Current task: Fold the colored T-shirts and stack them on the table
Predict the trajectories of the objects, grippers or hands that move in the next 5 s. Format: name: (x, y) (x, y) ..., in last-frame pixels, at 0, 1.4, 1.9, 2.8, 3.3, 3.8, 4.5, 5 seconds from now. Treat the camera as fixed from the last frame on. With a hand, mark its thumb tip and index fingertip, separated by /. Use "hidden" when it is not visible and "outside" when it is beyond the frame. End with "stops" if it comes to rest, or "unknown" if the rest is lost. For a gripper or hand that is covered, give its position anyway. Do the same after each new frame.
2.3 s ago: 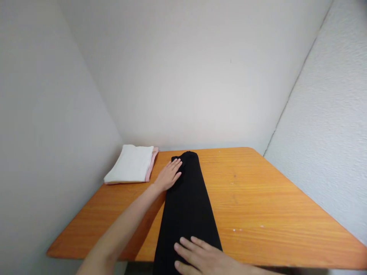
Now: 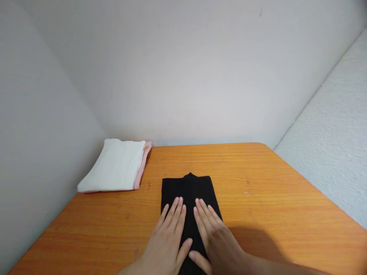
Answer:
black T-shirt: (189, 218) outside stops
white T-shirt: (115, 166) (115, 166) (113, 158) (181, 255) outside hidden hidden (223, 176)
left hand: (189, 239)/(190, 208) (234, 192)/(223, 169) (129, 169)/(121, 164) (182, 261)/(184, 256) (184, 248)/(179, 223) unknown

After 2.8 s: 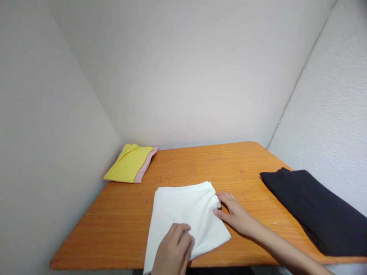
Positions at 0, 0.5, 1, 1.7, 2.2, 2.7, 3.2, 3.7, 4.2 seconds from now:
white T-shirt: (183, 219) (184, 229) hidden (197, 230) (216, 171) (229, 173) (199, 191) (208, 211) (195, 215)
left hand: (190, 243)/(191, 242) (190, 231)/(186, 214) unknown
right hand: (214, 211)/(216, 209) (192, 224)/(191, 211) (218, 187)/(221, 185) (213, 195)/(210, 190) unknown

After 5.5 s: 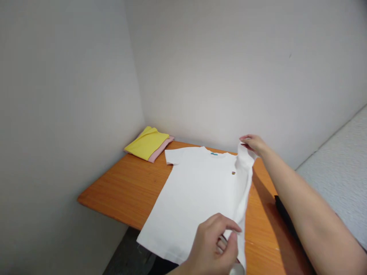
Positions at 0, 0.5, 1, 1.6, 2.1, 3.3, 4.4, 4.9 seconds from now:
white T-shirt: (198, 200) (198, 208) (203, 207) (176, 196) (175, 194) (183, 207) (198, 188) (217, 180)
right hand: (239, 138)/(240, 139) (184, 143)/(184, 144) (194, 169)/(200, 161) (164, 175)/(175, 164) (137, 212)/(150, 189) (208, 267)/(199, 270) (231, 200)/(236, 202) (327, 273)/outside

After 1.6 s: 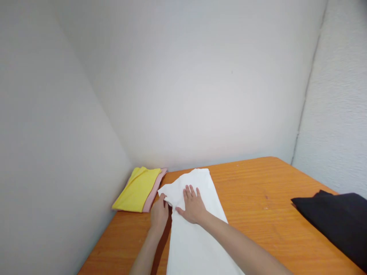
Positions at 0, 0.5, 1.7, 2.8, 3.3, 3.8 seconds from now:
white T-shirt: (198, 229) (196, 226) (210, 240) (217, 208) (232, 189) (244, 174)
left hand: (163, 202)/(167, 198) (186, 202)/(188, 193) outside (200, 177)/(195, 174) unknown
right hand: (176, 206)/(184, 189) (158, 272)/(166, 231) outside (256, 207)/(262, 207) outside unknown

